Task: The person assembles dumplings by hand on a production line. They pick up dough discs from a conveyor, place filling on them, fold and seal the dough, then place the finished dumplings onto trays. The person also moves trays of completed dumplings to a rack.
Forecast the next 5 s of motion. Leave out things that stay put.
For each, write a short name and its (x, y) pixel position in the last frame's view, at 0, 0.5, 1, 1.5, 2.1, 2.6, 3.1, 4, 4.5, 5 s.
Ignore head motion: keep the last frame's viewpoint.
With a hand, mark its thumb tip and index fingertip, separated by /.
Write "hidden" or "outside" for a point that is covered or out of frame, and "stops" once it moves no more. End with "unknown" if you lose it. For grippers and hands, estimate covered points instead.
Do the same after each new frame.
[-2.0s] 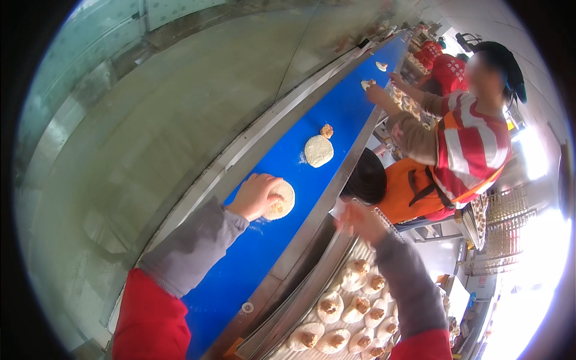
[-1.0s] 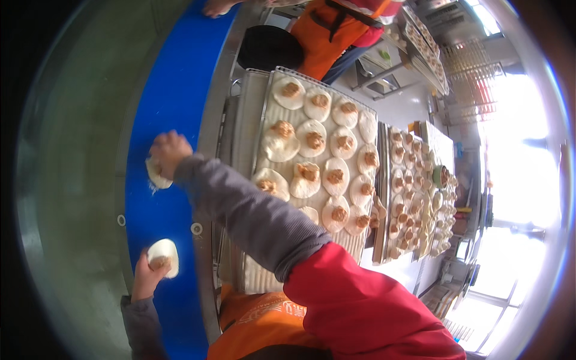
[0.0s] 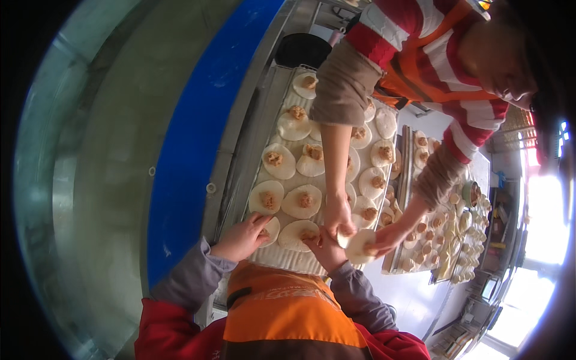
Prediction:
left hand: (268, 241)/(271, 219) (255, 226)/(256, 211) (247, 179)/(248, 166) (252, 204)/(254, 194) (243, 38)/outside (260, 42)/outside (246, 102)/(241, 100) (133, 105)/(103, 78) (201, 159)/(210, 174) (242, 221)/(238, 208)
right hand: (304, 243)/(315, 226) (322, 265)/(325, 257) (341, 234)/(340, 229) (339, 239)/(337, 235) (344, 250)/(342, 246) (341, 245)/(341, 237) (341, 245)/(338, 240) (328, 255)/(328, 249) (346, 264)/(347, 260) (357, 246)/(364, 235)

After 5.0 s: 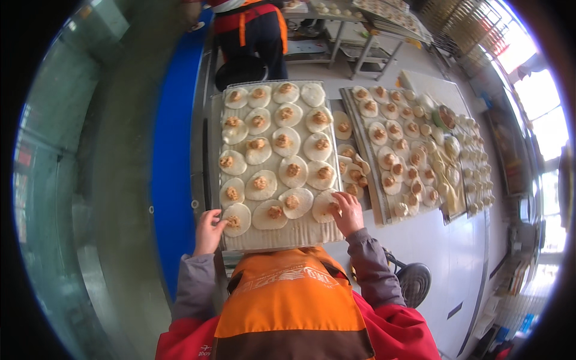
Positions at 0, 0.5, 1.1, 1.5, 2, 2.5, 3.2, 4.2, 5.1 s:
left hand: (225, 222)/(219, 212) (237, 227)/(228, 214) (240, 222)/(240, 207) (239, 223)/(234, 207) (245, 226)/(237, 211) (236, 205)/(226, 196) (236, 199)/(230, 194) (245, 202)/(246, 191) (389, 222)/(394, 205)
right hand: (332, 209)/(333, 196) (291, 204)/(299, 192) (293, 209)/(299, 196) (295, 209)/(300, 195) (269, 186)/(272, 169) (267, 194)/(272, 181) (261, 187)/(257, 174) (387, 216)/(386, 209) (431, 213)/(429, 208)

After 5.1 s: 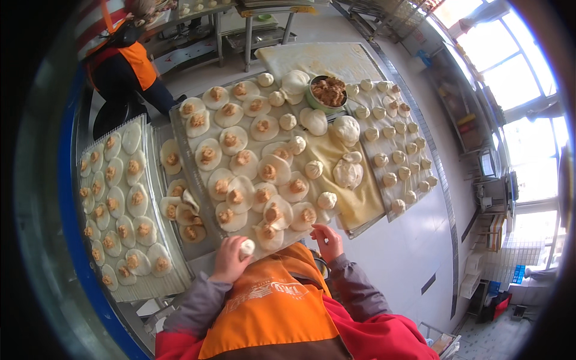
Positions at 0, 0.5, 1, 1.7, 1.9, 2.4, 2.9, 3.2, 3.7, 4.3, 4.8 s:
filled dough wrapper dumpling: (277, 212) (277, 212) (277, 212) (277, 212) (277, 212) (275, 217) (279, 216) (278, 208) (286, 205) (243, 253) (236, 276)
left hand: (251, 258)/(248, 239) (240, 251)/(235, 236) (248, 237)/(247, 230) (263, 253)/(262, 247) (269, 233)/(263, 226) (274, 236)/(265, 228) (279, 220)/(264, 215) (283, 215)/(267, 208) (285, 211)/(282, 199) (251, 251)/(247, 243) (246, 274)/(248, 263)
right hand: (317, 233)/(314, 227) (345, 170)/(342, 165) (296, 158)/(288, 144) (265, 126)/(263, 121) (278, 161)/(275, 157) (280, 212)/(275, 199) (279, 205)/(282, 195) (281, 200)/(285, 196) (301, 191)/(299, 188) (260, 241)/(255, 236) (242, 268)/(241, 262)

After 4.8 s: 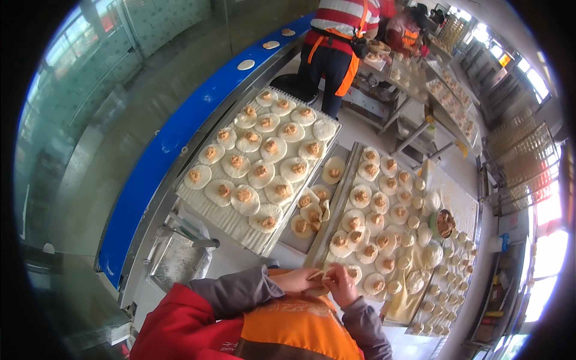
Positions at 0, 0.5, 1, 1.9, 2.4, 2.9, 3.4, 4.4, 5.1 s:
filled dough wrapper dumpling: (320, 280) (307, 279) (294, 270) hidden hidden hidden hidden hidden hidden
plain dough disc: (246, 65) (246, 65) (246, 65) (246, 65) (139, 181) (114, 182) (140, 186) hidden (225, 217)
dough disc with filling: (271, 44) (271, 44) (271, 44) (271, 44) (271, 44) (156, 166) (146, 186) hidden (200, 197)
dough disc with filling: (288, 32) (288, 32) (288, 32) (288, 32) (288, 32) (288, 32) (288, 32) (114, 186) (83, 205)
left hand: (320, 285)/(325, 280) (311, 279)/(316, 275) (296, 270)/(302, 269) (335, 261)/(339, 243) (155, 195)/(144, 187) (135, 200)/(133, 197) (160, 215)/(165, 210) (136, 213)/(134, 209) (129, 264)/(123, 263)
right hand: (324, 279)/(326, 275) (318, 279)/(318, 271) (301, 274)/(302, 268) (374, 278)/(377, 270) (205, 157)/(202, 148) (173, 164)/(175, 156) (172, 210)/(176, 208) (205, 209)/(201, 198) (158, 234)/(154, 232)

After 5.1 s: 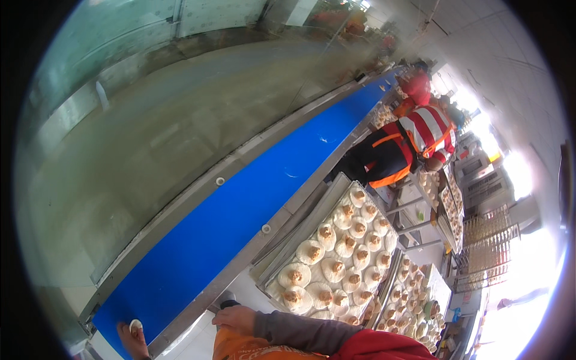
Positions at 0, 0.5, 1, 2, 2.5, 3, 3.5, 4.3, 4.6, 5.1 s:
dough disc with filling: (136, 328) (216, 347) (299, 346) (298, 327) (299, 331) (306, 325) (321, 326) hidden hidden hidden
left hand: (137, 328)/(127, 325) (233, 337)/(233, 329) (324, 349)/(321, 340) (310, 323)/(321, 315) (307, 325)/(312, 314) (311, 320)/(322, 310) (314, 323)/(324, 314) (280, 306)/(283, 298) (286, 297)/(286, 287) (291, 303)/(292, 298)
right hand: (222, 327)/(215, 324) (250, 345)/(239, 331) (321, 348)/(324, 337) (328, 333)/(335, 326) (330, 338)/(334, 330) (330, 333)/(337, 325) (337, 333)/(342, 327) (328, 331)/(329, 324) (308, 311)/(310, 301) (297, 297)/(298, 292)

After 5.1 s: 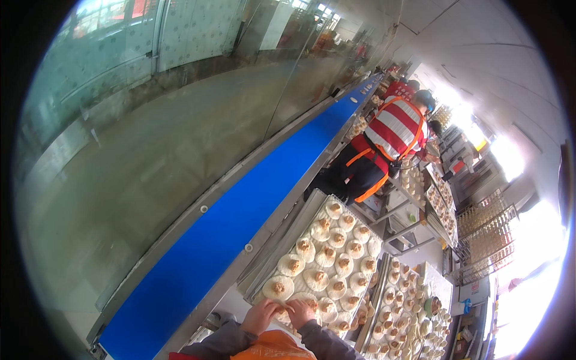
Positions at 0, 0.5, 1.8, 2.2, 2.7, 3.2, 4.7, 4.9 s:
filled dough wrapper dumpling: hidden hidden (396, 343) (388, 345) (388, 349) (394, 357) outside outside
left hand: (279, 313)/(280, 308) (263, 311)/(266, 300) (386, 345)/(389, 339) (380, 347)/(386, 341) (380, 351)/(386, 344) (389, 356)/(392, 354) outside outside
right hand: (286, 308)/(287, 303) (306, 319)/(306, 310) outside outside outside outside outside outside

